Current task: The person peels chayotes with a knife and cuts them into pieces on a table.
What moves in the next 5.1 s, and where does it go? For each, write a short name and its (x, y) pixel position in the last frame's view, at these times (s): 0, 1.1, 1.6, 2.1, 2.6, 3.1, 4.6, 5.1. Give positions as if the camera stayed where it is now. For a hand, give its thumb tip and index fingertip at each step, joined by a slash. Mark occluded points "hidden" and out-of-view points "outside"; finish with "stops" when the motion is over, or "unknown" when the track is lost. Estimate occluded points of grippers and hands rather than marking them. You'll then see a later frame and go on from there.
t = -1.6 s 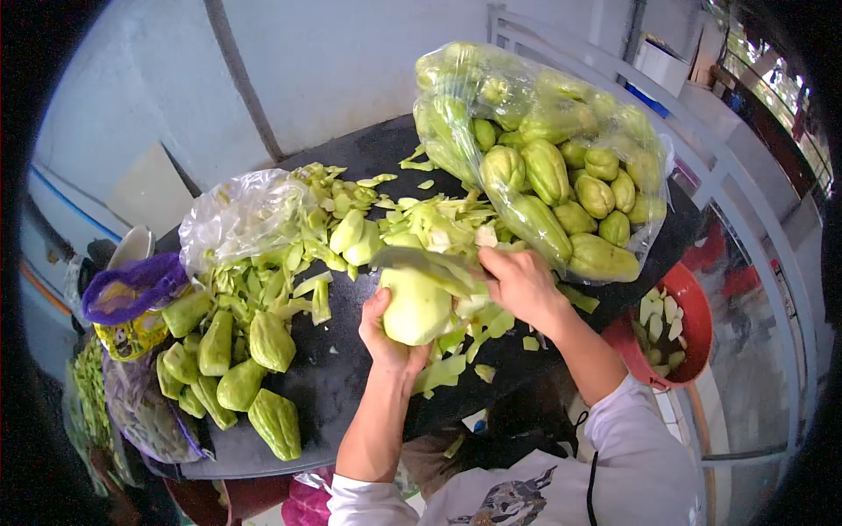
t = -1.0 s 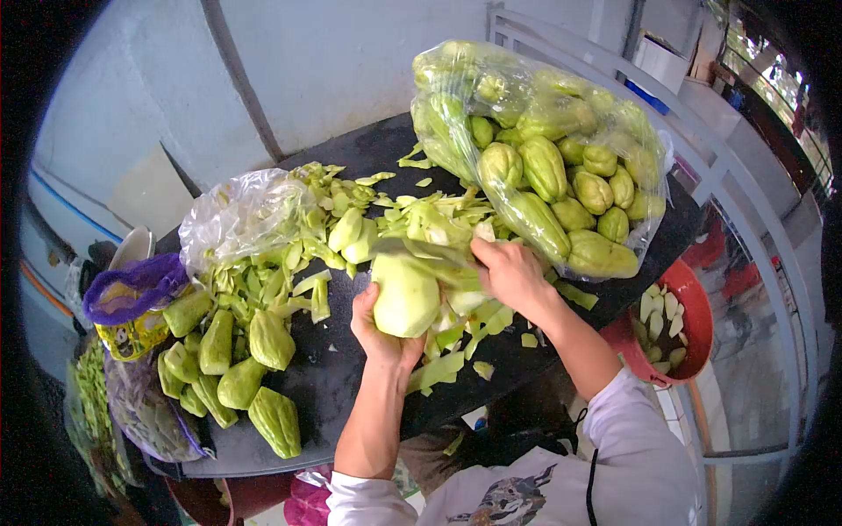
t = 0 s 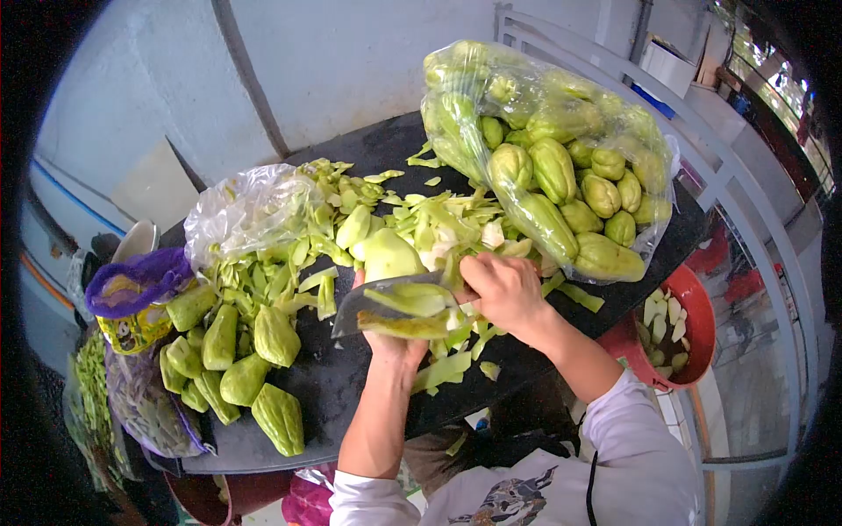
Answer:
large knife with orange handle: (405, 305) (429, 287) (445, 251) (460, 220) (464, 210) (455, 220) (423, 302) (433, 293)
peeled chayote: (393, 270) (409, 286) (418, 294) (391, 282) (415, 261) (396, 260) (400, 278) (415, 273)
left hand: (352, 276)/(392, 254) (358, 286)/(407, 267) (369, 282)/(425, 271) (353, 274)/(410, 243) (377, 267)/(387, 235) (359, 260)/(374, 236) (368, 266)/(398, 255) (385, 266)/(414, 258)
right hand: (459, 286)/(474, 278) (488, 282)/(490, 270) (496, 264)/(497, 252) (492, 247)/(498, 245) (491, 248)/(500, 244) (495, 262)/(514, 250) (473, 295)/(484, 284) (480, 291)/(494, 280)

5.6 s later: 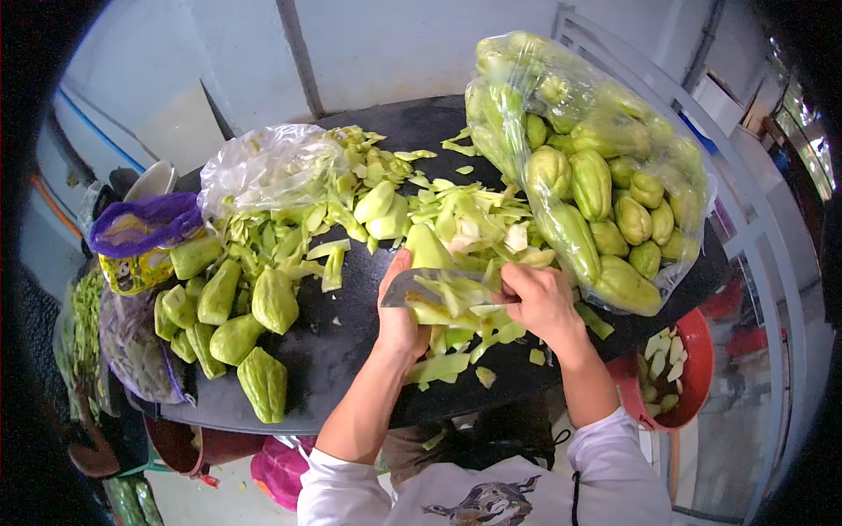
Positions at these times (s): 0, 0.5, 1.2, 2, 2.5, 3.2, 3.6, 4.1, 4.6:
large knife with orange handle: (445, 289) (445, 293) (455, 283) (485, 222) (507, 233) (520, 207) (525, 201) (458, 249) (504, 204)
peeled chayote: (432, 263) (445, 267) (452, 294) (419, 263) (409, 270) (421, 250) (413, 247) (421, 267) (426, 276)
left hand: (399, 251)/(429, 246) (413, 257)/(429, 242) (429, 274)/(435, 248) (424, 267)/(399, 226) (491, 279)/(522, 231) (422, 269)/(402, 226) (396, 225)/(410, 218) (398, 225)/(433, 219) (399, 238)/(440, 233)
right hand: (501, 297)/(511, 287) (496, 293)/(511, 283) (515, 283)/(525, 275) (522, 276)/(537, 267) (527, 278)/(548, 274) (539, 267)/(558, 264) (537, 264)/(542, 256) (505, 305)/(499, 296) (524, 254)/(522, 251)

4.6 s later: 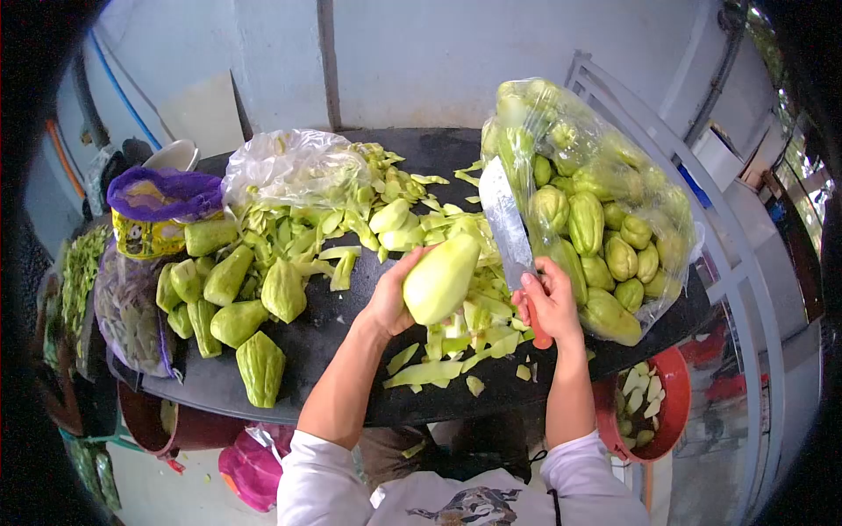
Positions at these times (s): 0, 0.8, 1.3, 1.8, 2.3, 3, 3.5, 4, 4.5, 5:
large knife with orange handle: (509, 230) (448, 259) (409, 271) (401, 270) (477, 259) (514, 277) (490, 256) (477, 244) (467, 235) (469, 218)
peeled chayote: (441, 279) (393, 260) (371, 259) (380, 259) (417, 265) (468, 293) (465, 290) (468, 288) (471, 281) (475, 268)
left hand: (417, 247)/(451, 248) (354, 237)/(383, 229) (335, 245)/(366, 231) (344, 246)/(374, 233) (389, 275)/(412, 241) (462, 332)/(460, 266) (460, 321)/(456, 261) (471, 312)/(465, 269) (473, 303)/(466, 268) (464, 298)/(460, 252)
right hand: (522, 275)/(520, 273) (454, 318)/(463, 313) (421, 328)/(433, 321) (418, 324)/(428, 320) (481, 327)/(490, 312) (498, 340)/(510, 321) (488, 334)/(501, 312) (483, 329)/(493, 307) (476, 328)/(484, 305) (458, 322)/(481, 282)

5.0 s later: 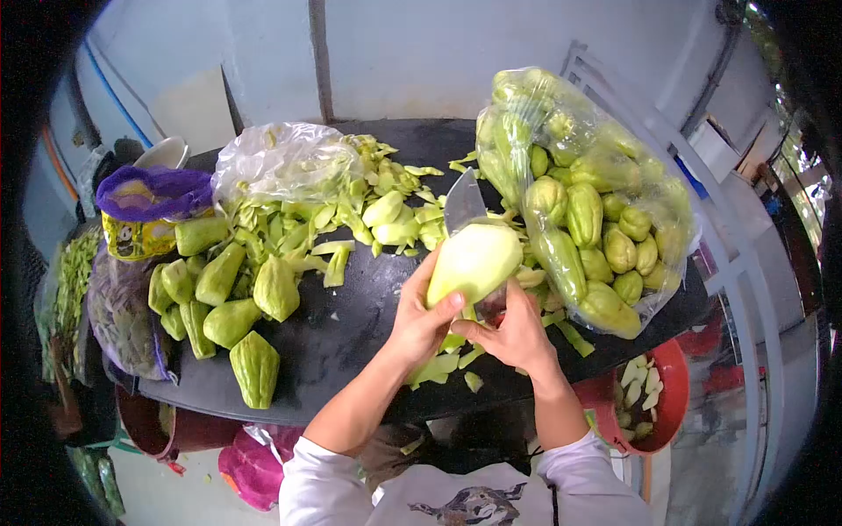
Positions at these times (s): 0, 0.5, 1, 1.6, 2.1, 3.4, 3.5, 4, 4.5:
large knife with orange handle: (466, 210) (441, 224) (420, 242) (409, 257) (424, 267) (498, 260) (515, 258) (542, 216) (461, 284)
peeled chayote: (474, 264) (454, 281) (447, 277) (441, 265) (447, 271) (429, 261) (440, 271) (467, 285) (392, 254)
left hand: (462, 294)/(456, 246) (388, 266)/(430, 239) (378, 266)/(419, 238) (395, 257)/(412, 236) (407, 250)/(424, 231) (400, 265)/(399, 223) (408, 276)/(413, 230) (417, 256)/(468, 254) (352, 249)/(393, 223)
right hand: (456, 319)/(479, 277) (427, 344)/(457, 285) (421, 339)/(446, 305) (435, 321)/(449, 312) (448, 314)/(460, 341) (463, 309)/(479, 297) (470, 298)/(489, 281) (512, 260)/(526, 246) (473, 338)/(484, 326)

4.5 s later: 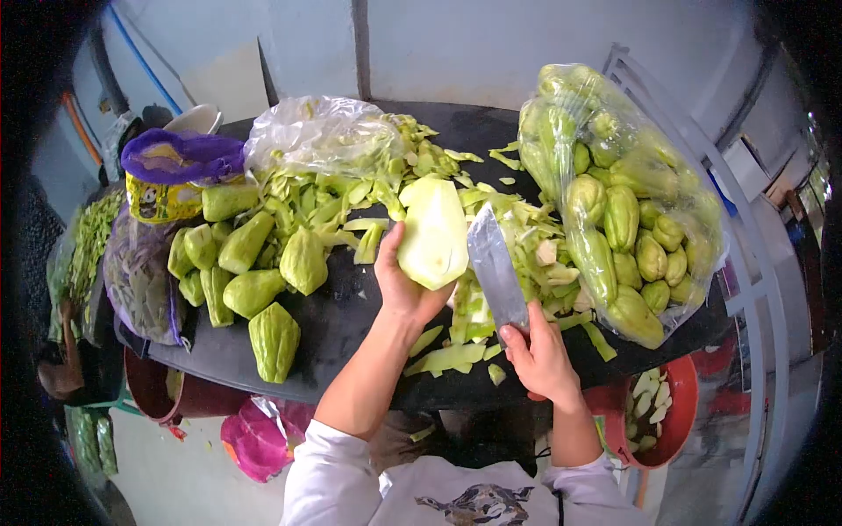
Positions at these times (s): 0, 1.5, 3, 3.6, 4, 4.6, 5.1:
large knife with orange handle: (497, 274) (495, 250) (410, 254) (455, 240) (490, 241) (466, 242) (509, 223)
peeled chayote: (433, 235) (467, 268) (413, 243) (424, 241) (427, 239) (446, 253) (413, 230)
left hand: (393, 226)/(436, 204) (435, 254)/(472, 229) (368, 234)/(397, 217) (404, 220)/(430, 204) (380, 217)/(423, 197) (399, 235)/(471, 226) (367, 210)/(415, 194)
right hand: (504, 330)/(515, 319) (492, 316)/(490, 295) (460, 311)/(462, 294) (479, 295)/(490, 275) (497, 290)/(500, 284) (475, 303)/(471, 294) (524, 275)/(533, 265)

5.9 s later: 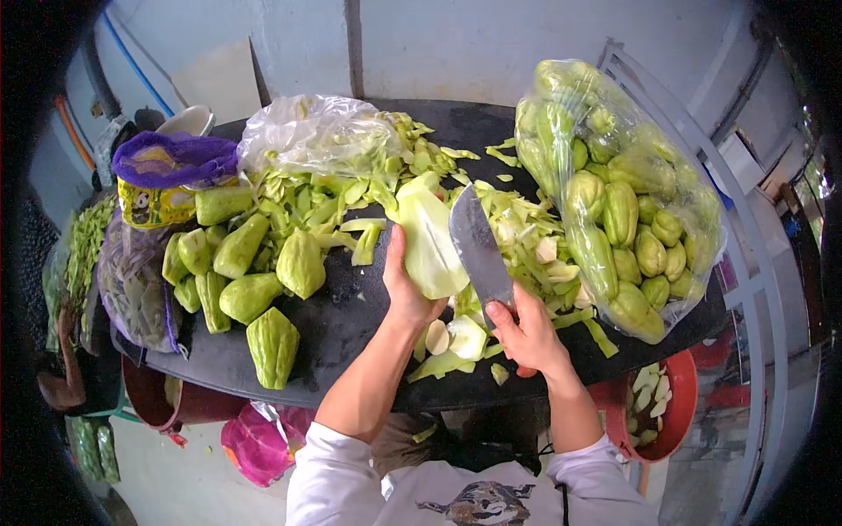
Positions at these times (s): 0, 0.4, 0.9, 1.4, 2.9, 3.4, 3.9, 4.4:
large knife with orange handle: (482, 254) (477, 240) (472, 241) (421, 278) (480, 222) (564, 186) (537, 195) (529, 202)
peeled chayote: (430, 243) (441, 255) (444, 259) (403, 235) (406, 235) (422, 258) stops
left hand: (388, 226)/(434, 201) (408, 235)/(451, 219) (413, 233)/(474, 224) (358, 233)/(379, 203) (353, 223)/(383, 204) (374, 207)/(356, 188) (414, 214)/(385, 180) (420, 217)/(390, 180)
right hand: (490, 305)/(493, 301) (483, 296)/(483, 288) (479, 297)/(476, 286) (476, 332)/(480, 314) (495, 286)/(502, 276) (563, 240)/(575, 235) (541, 246)/(550, 242) (535, 251)/(545, 246)

